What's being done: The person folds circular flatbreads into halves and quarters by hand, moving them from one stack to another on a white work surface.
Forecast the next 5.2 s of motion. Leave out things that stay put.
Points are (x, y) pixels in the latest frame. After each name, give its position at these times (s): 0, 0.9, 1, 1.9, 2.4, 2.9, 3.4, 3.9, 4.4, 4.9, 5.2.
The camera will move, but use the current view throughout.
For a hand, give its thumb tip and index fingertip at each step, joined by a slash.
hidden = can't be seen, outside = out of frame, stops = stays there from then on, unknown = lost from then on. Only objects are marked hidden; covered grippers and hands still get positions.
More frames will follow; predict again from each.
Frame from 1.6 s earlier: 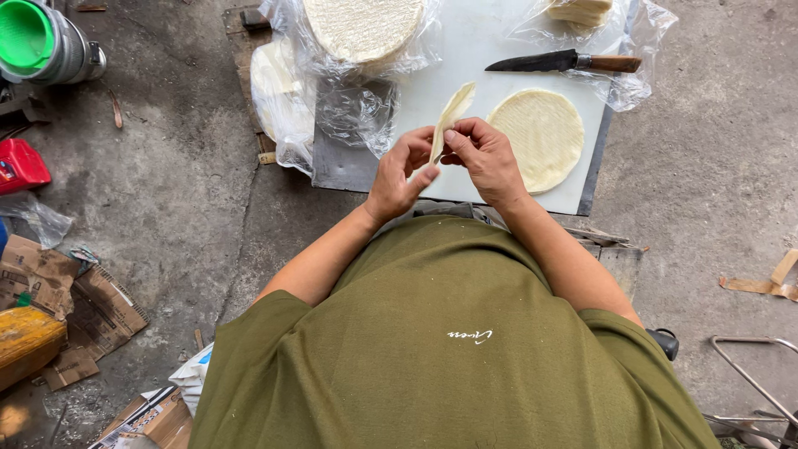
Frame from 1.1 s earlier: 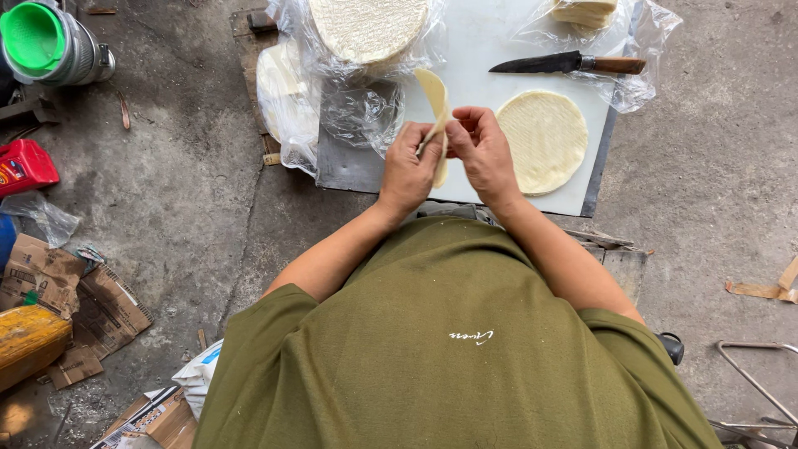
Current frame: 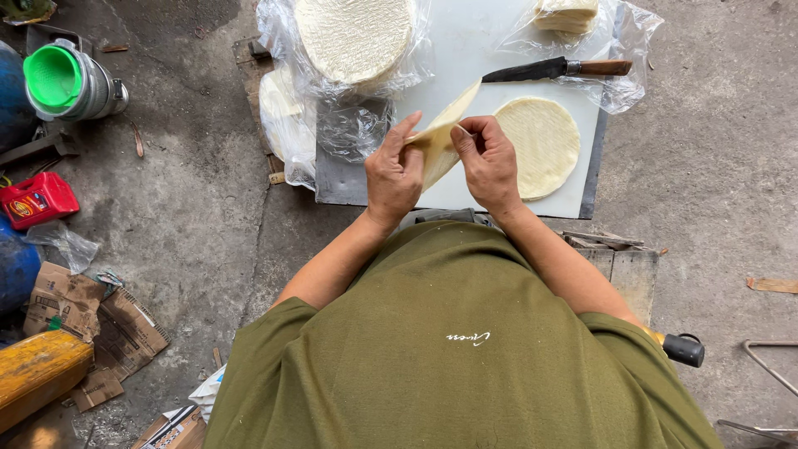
thin stack of round flatbreads: (440, 137) (456, 163) (456, 162) (460, 173) (465, 170) (467, 158) (471, 148) (477, 143) (482, 135) (466, 153) (457, 147)
thin round flatbread: hidden hidden hidden hidden hidden hidden hidden hidden hidden (483, 153) (499, 147)
left hand: (414, 145)/(417, 111) (444, 148)/(448, 115) (446, 148)/(448, 114) (453, 159)/(450, 120) (452, 159)/(458, 116) (456, 156)/(453, 114) (455, 147)/(460, 125) (458, 147)/(451, 134) (463, 142)/(462, 134) (465, 131)/(468, 129) (434, 121)/(446, 126)
right hand: (454, 131)/(456, 128) (457, 130)/(465, 122) (461, 127)/(468, 122) (462, 138)/(464, 121) (464, 134)/(468, 119) (466, 135)/(474, 131) (464, 141)/(473, 120) (469, 142)/(475, 138) (481, 130)/(484, 122) (488, 128)/(492, 130) (522, 122)/(516, 131)

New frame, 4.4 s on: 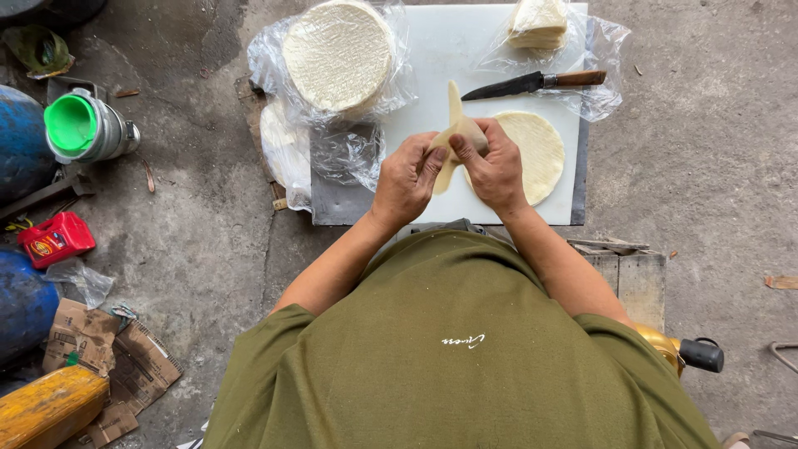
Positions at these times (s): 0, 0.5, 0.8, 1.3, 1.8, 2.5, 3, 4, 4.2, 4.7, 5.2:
thin stack of round flatbreads: (449, 143) (438, 162) (433, 157) (413, 158) (412, 164) (409, 165) (397, 155) (397, 155) (397, 155) (397, 155) (414, 168)
thin round flatbread: hidden (463, 162) (481, 155) (492, 159) (504, 173) (508, 156) (493, 175) (497, 162) (497, 160) (499, 158) (514, 160)
left hand: (442, 153)/(442, 146) (445, 143)/(449, 141) (417, 136)/(430, 140) (381, 140)/(392, 145) (378, 149)/(387, 152) (381, 149)/(357, 140) (469, 169)/(466, 168) (473, 140)/(466, 142) (470, 133)/(465, 134) (460, 136)/(451, 128) (403, 154)/(386, 126)
right hand: (459, 141)/(463, 133) (465, 139)/(471, 140) (500, 131)/(497, 140) (528, 142)/(523, 154) (552, 158)/(545, 169) (483, 176)/(487, 178) (468, 201)/(473, 196) (532, 149)/(538, 150) (532, 144)/(537, 145) (531, 143)/(543, 132) (472, 167)/(475, 160)

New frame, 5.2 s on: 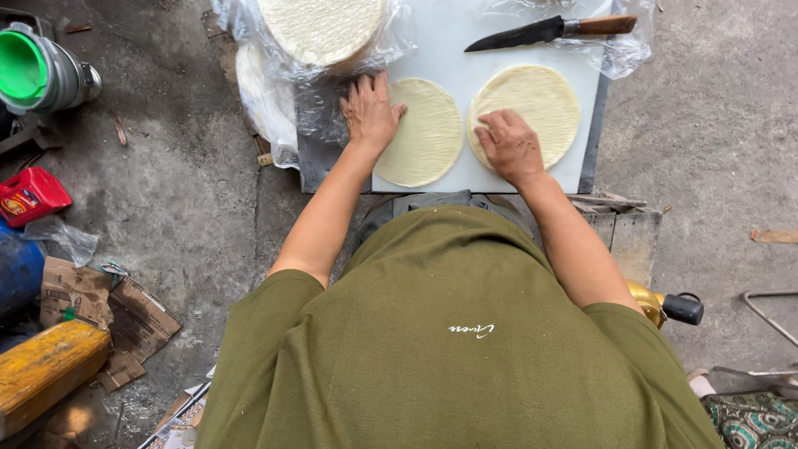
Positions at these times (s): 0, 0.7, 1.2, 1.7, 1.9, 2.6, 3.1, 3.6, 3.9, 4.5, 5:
thin stack of round flatbreads: (416, 132) (389, 122) (384, 121) (377, 101) (376, 126) (415, 165) (417, 173) (429, 155) (428, 175) (428, 179) (440, 187)
thin round flatbread: hidden hidden hidden hidden hidden hidden hidden hidden (481, 130) (480, 126) (469, 155)
left hand: (401, 111)/(382, 78) (422, 152)/(403, 140) (409, 148)/(395, 126) (399, 130)/(393, 110) (390, 128)/(384, 100) (430, 130)/(440, 124) (437, 119)/(440, 102) (443, 138)/(445, 132) (418, 132)/(427, 119) (427, 129)/(439, 121) (451, 128)/(438, 132)
right hand: (478, 128)/(483, 120) (426, 125)/(420, 123) (411, 135)/(409, 132) (421, 116)/(418, 115) (408, 115)/(419, 113) (451, 102)/(450, 97) (454, 122)/(463, 115) (469, 120)/(470, 84) (496, 98)/(498, 97) (509, 108)/(505, 99) (464, 122)/(473, 113)

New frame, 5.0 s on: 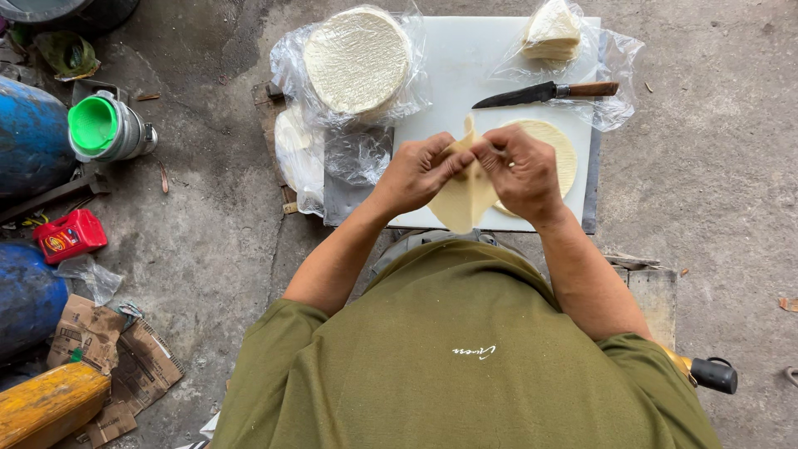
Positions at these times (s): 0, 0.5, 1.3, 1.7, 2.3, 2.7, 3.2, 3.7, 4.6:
thin stack of round flatbreads: (461, 187) (438, 152) (380, 174) (390, 179) (397, 180) (397, 174) (406, 167) (404, 168) (438, 163)
thin round flatbread: (484, 181) (534, 145) (640, 157) (525, 164) stops
left hand: (467, 161)/(456, 167) (392, 132)/(404, 145) (358, 151)/(370, 146) (371, 156)/(383, 157) (381, 157)/(393, 157) (380, 153)/(391, 151) (386, 144)/(399, 143) (386, 146)/(400, 145) (431, 167)/(432, 170)
right hand: (479, 153)/(487, 148) (588, 126)/(583, 128) (615, 136)/(615, 144) (495, 192)/(495, 186) (472, 203)/(484, 182) (502, 223)/(530, 187) (488, 200)/(489, 180) (489, 187)/(491, 183) (442, 180)/(446, 165)

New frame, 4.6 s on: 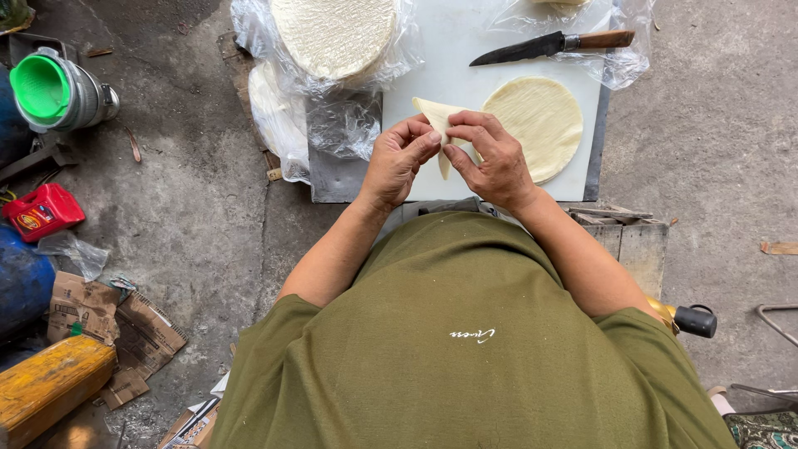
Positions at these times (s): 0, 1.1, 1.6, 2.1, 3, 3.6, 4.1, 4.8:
thin stack of round flatbreads: (440, 128) (445, 143) (437, 153) (447, 142) (456, 138) (445, 133) (459, 128) (461, 96)
thin round flatbread: hidden hidden hidden hidden (472, 135) (476, 135) (485, 120) (482, 110)
left hand: (432, 133)/(434, 135) (456, 147)/(448, 137) (455, 148)/(440, 152) (443, 139)/(432, 132) (437, 124)/(440, 125) (440, 110)/(439, 110) (431, 118)/(436, 116) (467, 125)/(463, 125)
right hand: (446, 150)/(451, 133) (458, 142)/(466, 142) (455, 147)/(457, 139) (464, 141)/(470, 142) (485, 116)/(483, 118) (495, 116)/(493, 117) (509, 104)/(497, 105) (493, 125)/(489, 108)

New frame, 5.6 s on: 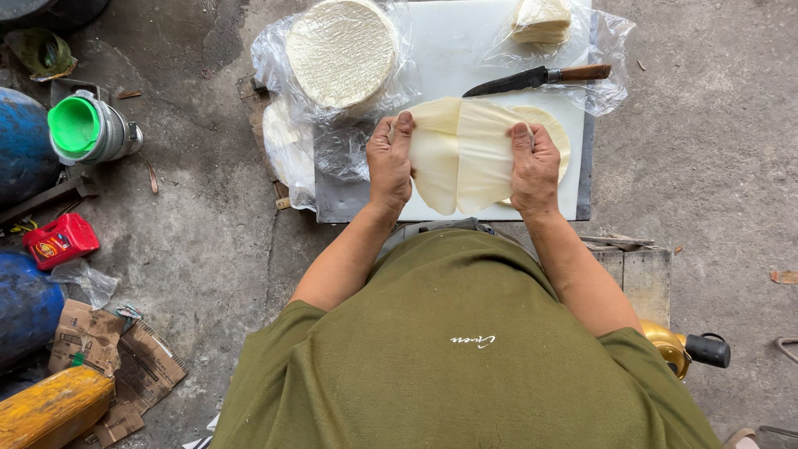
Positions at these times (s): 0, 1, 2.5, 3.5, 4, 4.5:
thin stack of round flatbreads: (431, 152) (398, 174) (400, 131) (500, 150) stops
thin round flatbread: (491, 152) (603, 174) (511, 146) hidden hidden hidden
left hand: (403, 117)/(414, 130) (375, 136)/(375, 146) (416, 145)/(411, 143) (463, 139)/(454, 115) (460, 147)/(450, 125) (460, 152)/(449, 123)
right hand: (523, 126)/(509, 134) (654, 137)/(644, 146) (483, 192)/(493, 163) (539, 152)/(541, 156) (542, 156)/(546, 160) (542, 155)/(559, 153)

